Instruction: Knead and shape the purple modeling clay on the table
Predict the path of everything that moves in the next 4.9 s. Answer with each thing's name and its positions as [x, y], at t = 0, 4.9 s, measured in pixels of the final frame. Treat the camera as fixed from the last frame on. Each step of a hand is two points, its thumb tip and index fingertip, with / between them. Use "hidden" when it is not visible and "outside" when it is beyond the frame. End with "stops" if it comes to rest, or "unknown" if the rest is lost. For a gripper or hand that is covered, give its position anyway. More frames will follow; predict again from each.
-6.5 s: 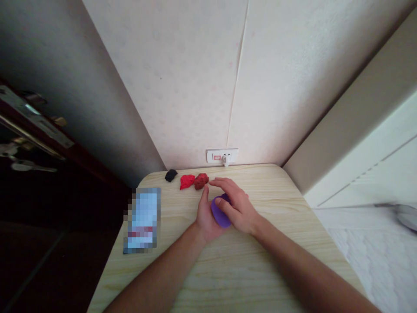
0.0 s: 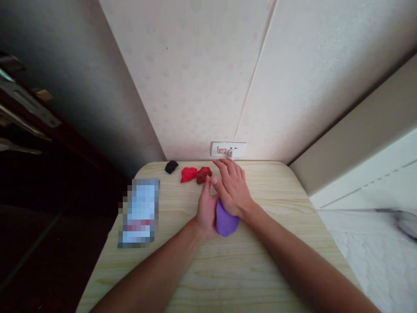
purple modeling clay: [227, 218] [225, 198]
right hand: [213, 177]/[213, 162] [177, 241]/[176, 194]

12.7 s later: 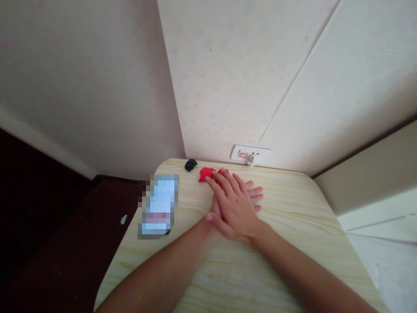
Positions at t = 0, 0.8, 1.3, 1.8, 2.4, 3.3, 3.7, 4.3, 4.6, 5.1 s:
purple modeling clay: hidden [231, 225] [239, 210] [239, 212] [245, 227] [243, 215] [238, 233] [241, 224] [242, 219] [244, 224]
right hand: [203, 215]/[205, 180] [215, 209]/[209, 176] [255, 168]/[239, 159] [238, 175]/[230, 167] [233, 178]/[231, 166] [243, 175]/[238, 160] [213, 197]/[218, 172] [252, 170]/[241, 156] [233, 176]/[235, 162] [235, 176]/[238, 160]

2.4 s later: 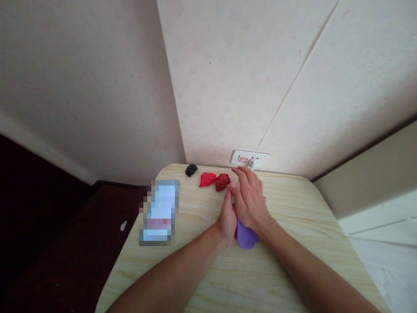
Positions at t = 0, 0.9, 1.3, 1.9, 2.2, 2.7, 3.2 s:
purple modeling clay: [246, 232] [245, 220] [239, 238] [242, 228] [244, 224] [246, 228] [245, 220]
left hand: [233, 184]/[257, 180] [227, 182]/[255, 182] [215, 191]/[233, 172] unknown
right hand: [233, 183]/[231, 170] [244, 180]/[238, 164] [214, 202]/[219, 176] [252, 174]/[241, 160] [233, 180]/[236, 167] [236, 181]/[239, 164] [256, 172]/[250, 160]

